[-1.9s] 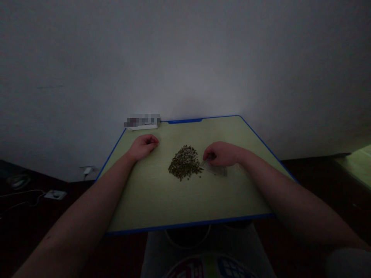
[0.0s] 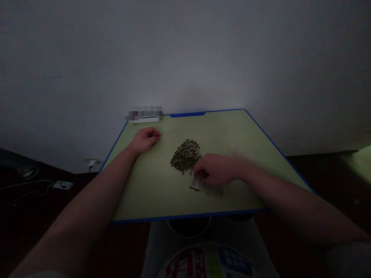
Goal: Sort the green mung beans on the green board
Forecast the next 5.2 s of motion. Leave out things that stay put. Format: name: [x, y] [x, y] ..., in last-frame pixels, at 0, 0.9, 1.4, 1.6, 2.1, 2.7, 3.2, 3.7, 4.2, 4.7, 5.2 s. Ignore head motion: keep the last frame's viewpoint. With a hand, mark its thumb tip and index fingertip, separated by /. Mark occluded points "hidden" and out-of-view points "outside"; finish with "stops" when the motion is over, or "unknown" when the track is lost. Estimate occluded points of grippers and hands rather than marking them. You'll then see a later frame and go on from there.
clear plastic triangle ruler: [204, 187] [190, 209] [179, 197] [183, 207] [196, 173] [199, 170] [190, 180] [188, 202] [189, 206] [190, 208] [195, 170]
right hand: [205, 181]/[197, 181] [197, 205]/[184, 207] [182, 191]/[171, 193] [185, 201]/[174, 204] [198, 172]/[188, 172] [204, 166]/[195, 166] [193, 176]/[184, 177] [192, 196]/[182, 198] [195, 203]/[183, 207] [196, 203]/[184, 207] [198, 170]/[187, 170]

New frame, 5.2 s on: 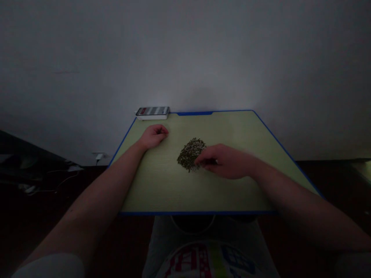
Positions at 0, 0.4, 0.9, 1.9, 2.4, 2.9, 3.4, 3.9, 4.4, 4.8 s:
clear plastic triangle ruler: [202, 168] [201, 168] [200, 170] [190, 171] [189, 188] [193, 198] [195, 205] [177, 180] [185, 201] [193, 204]
right hand: [205, 168]/[193, 168] [207, 170]/[195, 170] [207, 172]/[197, 171] [194, 168]/[183, 168] [195, 183]/[182, 185] [199, 192]/[184, 195] [202, 202]/[188, 204] [183, 177]/[168, 174] [188, 192]/[176, 196] [198, 199]/[185, 199]

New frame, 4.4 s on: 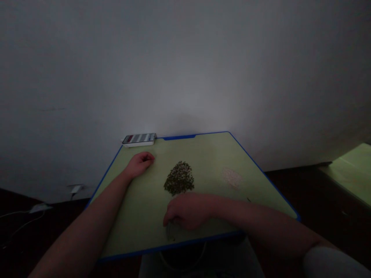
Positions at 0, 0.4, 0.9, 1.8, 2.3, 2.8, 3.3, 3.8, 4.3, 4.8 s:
clear plastic triangle ruler: [173, 231] [182, 233] [188, 236] [198, 171] [190, 180] [189, 184] [185, 183] stops
right hand: [176, 221]/[164, 227] [186, 227]/[174, 229] [192, 231]/[178, 234] [201, 171]/[197, 171] [193, 184]/[184, 177] [189, 182]/[185, 181] [187, 183]/[180, 180] [188, 183]/[177, 179] [188, 184]/[178, 181] [190, 184]/[181, 182]

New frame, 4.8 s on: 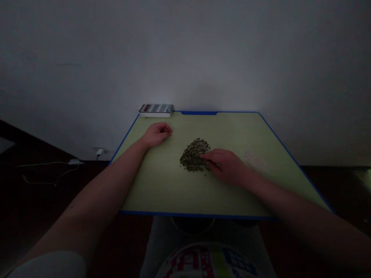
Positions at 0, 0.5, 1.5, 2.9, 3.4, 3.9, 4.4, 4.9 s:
clear plastic triangle ruler: [201, 161] [201, 162] [199, 168] [224, 180] [226, 189] [227, 188] [229, 183] [254, 179]
right hand: [207, 162]/[198, 158] [207, 162]/[197, 157] [206, 166]/[196, 162] [229, 181]/[222, 178] [230, 189]/[223, 186] [230, 189]/[222, 185] [232, 182]/[225, 180] [255, 176]/[244, 170]

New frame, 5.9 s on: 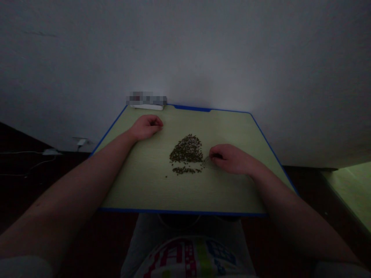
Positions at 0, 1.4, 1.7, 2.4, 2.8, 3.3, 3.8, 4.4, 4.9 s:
clear plastic triangle ruler: [208, 161] [205, 165] [205, 165] [205, 167] [204, 167] [205, 165] [204, 167] stops
right hand: [215, 159]/[213, 163] [212, 164]/[210, 168] [212, 164]/[211, 168] [212, 165]/[209, 169] [211, 166]/[209, 169] [212, 164]/[210, 167] [212, 166]/[210, 169] stops

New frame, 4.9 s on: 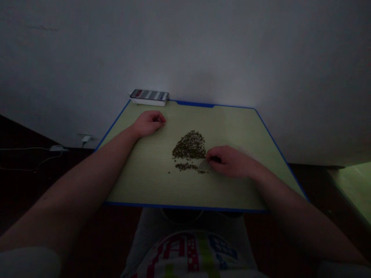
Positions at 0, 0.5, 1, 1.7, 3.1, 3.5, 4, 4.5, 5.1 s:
clear plastic triangle ruler: [205, 164] [204, 164] [203, 165] [203, 165] [201, 165] [201, 166] [198, 169] stops
right hand: [213, 163]/[210, 167] [212, 162]/[209, 165] [211, 163]/[208, 167] [211, 162]/[209, 165] [209, 162]/[208, 166] [209, 164]/[206, 167] [205, 166]/[202, 169] stops

